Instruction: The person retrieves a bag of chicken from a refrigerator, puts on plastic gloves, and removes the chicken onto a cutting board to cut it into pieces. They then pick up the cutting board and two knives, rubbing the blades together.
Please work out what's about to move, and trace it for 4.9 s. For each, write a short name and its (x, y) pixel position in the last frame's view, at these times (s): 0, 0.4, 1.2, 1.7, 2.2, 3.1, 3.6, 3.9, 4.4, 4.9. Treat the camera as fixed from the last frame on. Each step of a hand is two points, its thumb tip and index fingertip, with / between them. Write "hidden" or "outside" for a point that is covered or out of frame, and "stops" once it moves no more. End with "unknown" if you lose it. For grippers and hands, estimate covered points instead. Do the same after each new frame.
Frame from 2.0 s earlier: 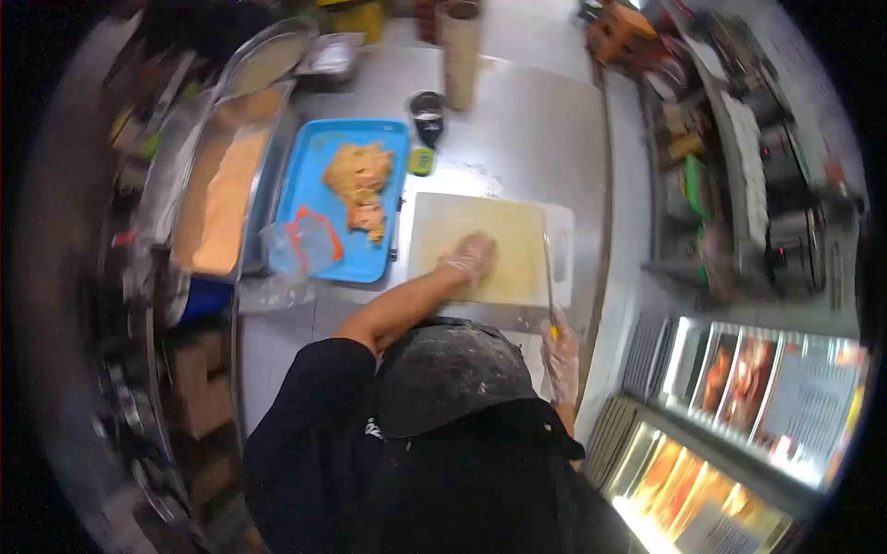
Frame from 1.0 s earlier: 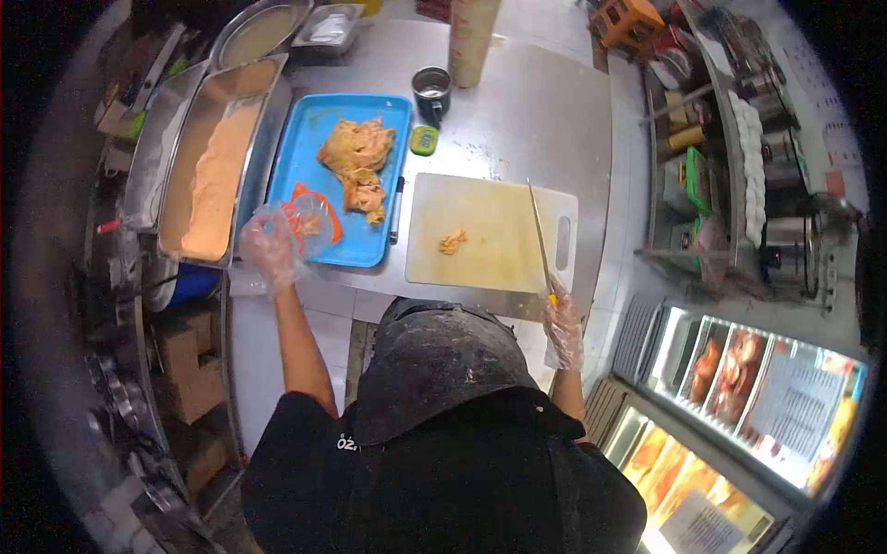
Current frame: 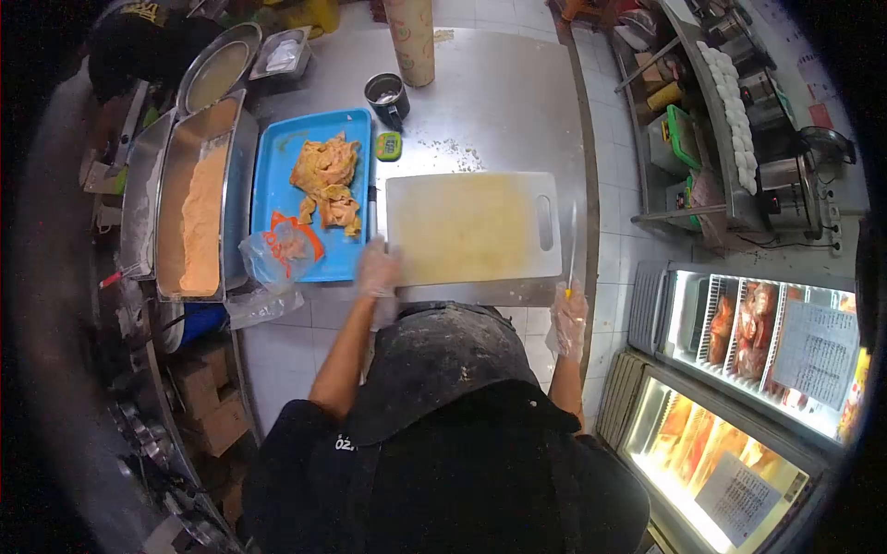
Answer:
white stained cutting board: (473, 227) (478, 219) (641, 236) (604, 360) (566, 409) (558, 465) (533, 498) (539, 497) (555, 500) (579, 439)
yellow-handled knife: (572, 252) (568, 259) (721, 498) (571, 431) (536, 435) (494, 536) outside (513, 550) (504, 531) (528, 470)
left hand: (399, 246)/(381, 243) (407, 228)/(393, 236) (653, 261)/(641, 252) (615, 368)/(605, 360) (575, 421)/(568, 415) (540, 483)/(553, 497) (519, 516)/(530, 536) (527, 518)/(535, 536) (539, 522)/(552, 531) (564, 464)/(562, 455)
right hand: (564, 287)/(570, 282) (569, 298)/(568, 287) (725, 489)/(728, 500) (545, 426)/(553, 429) (499, 426)/(510, 431) (483, 527)/(489, 536) outside outside (486, 522)/(493, 526) (495, 505)/(504, 515)

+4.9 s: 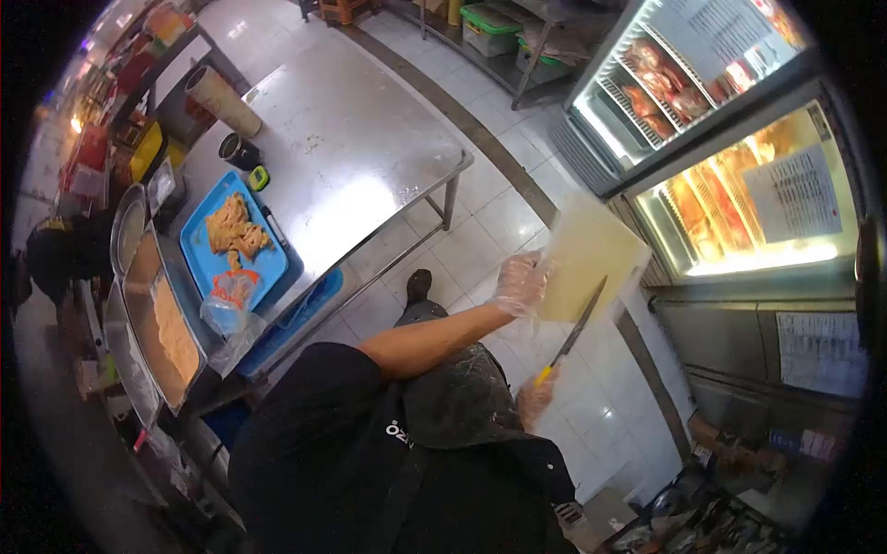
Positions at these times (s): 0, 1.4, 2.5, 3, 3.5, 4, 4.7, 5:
white stained cutting board: (588, 262) (352, 116) (184, 315) (206, 266) (358, 185) stops
yellow-handled knife: (574, 332) (526, 211) (361, 193) (372, 221) (495, 122) (404, 137) (343, 152) (355, 137)
left hand: (561, 264)/(558, 263) (285, 142)/(295, 141) (236, 418)/(231, 403) (239, 367)/(239, 357) (330, 234)/(332, 235) (297, 232)/(302, 233) (243, 251)/(244, 254) (249, 228)/(245, 229)
right hand: (576, 394)/(594, 396) (507, 227)/(519, 220) (400, 198)/(403, 200) (416, 217)/(420, 216) (535, 128)/(537, 133) (439, 160)/(435, 148) (360, 169)/(366, 165) (364, 150)/(370, 148)

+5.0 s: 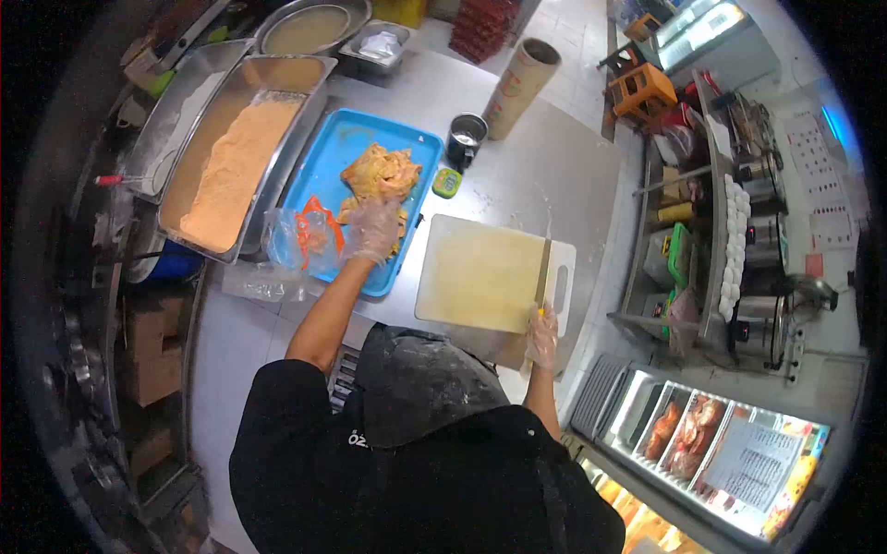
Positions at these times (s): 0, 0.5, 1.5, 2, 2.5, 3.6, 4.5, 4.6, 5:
yellow-handled knife: (542, 280) (539, 284) (437, 535) outside (328, 495) outside outside outside outside
left hand: (397, 213)/(393, 207) (415, 210)/(407, 203) (477, 500)/(471, 492) (432, 493)/(435, 487) outside outside outside outside outside
right hand: (534, 304)/(536, 297) (533, 308)/(540, 300) (410, 520)/(405, 511) outside/(328, 552) (335, 493)/(334, 492) outside outside outside outside

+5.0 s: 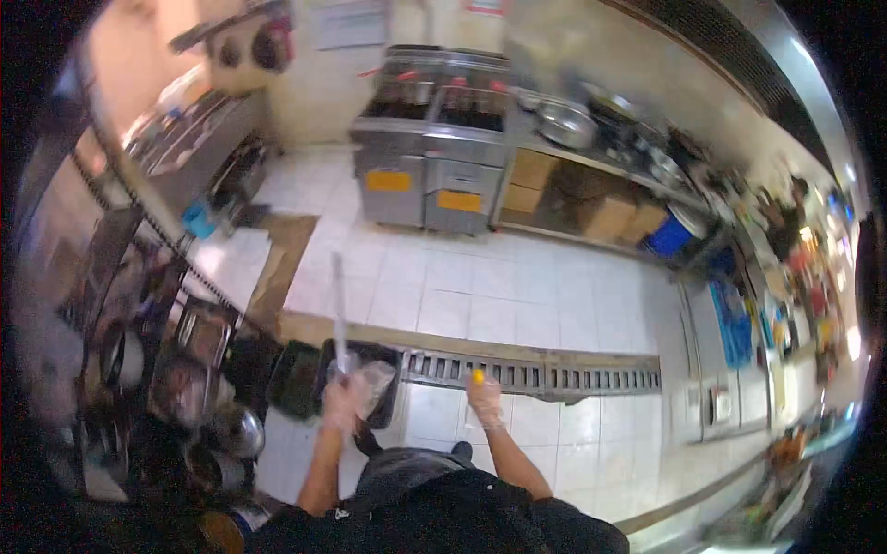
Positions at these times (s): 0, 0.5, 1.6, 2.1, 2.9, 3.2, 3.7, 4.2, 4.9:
yellow-handled knife: (474, 360) (606, 358) (649, 367) (673, 367) (684, 402) (679, 382) (700, 389) (653, 407) (582, 387)
honing steel with brown handle: (340, 319) (589, 368) (687, 333) (699, 372) (706, 363) (707, 374) (709, 391) (692, 371) (581, 379)
left hand: (358, 376)/(361, 383) (553, 418)/(534, 423) (657, 357)/(648, 352) (666, 383)/(659, 377) (674, 380)/(667, 375) (673, 387)/(668, 383) (676, 401)/(671, 394) (660, 400)/(654, 396) (552, 444)/(537, 443)
right hand: (474, 385)/(478, 390) (580, 405)/(582, 410) (659, 401)/(653, 406) (676, 407)/(672, 410) (665, 430)/(660, 434) (679, 419)/(674, 423) (690, 418)/(686, 420) (655, 440)/(651, 443) (582, 409)/(584, 411)

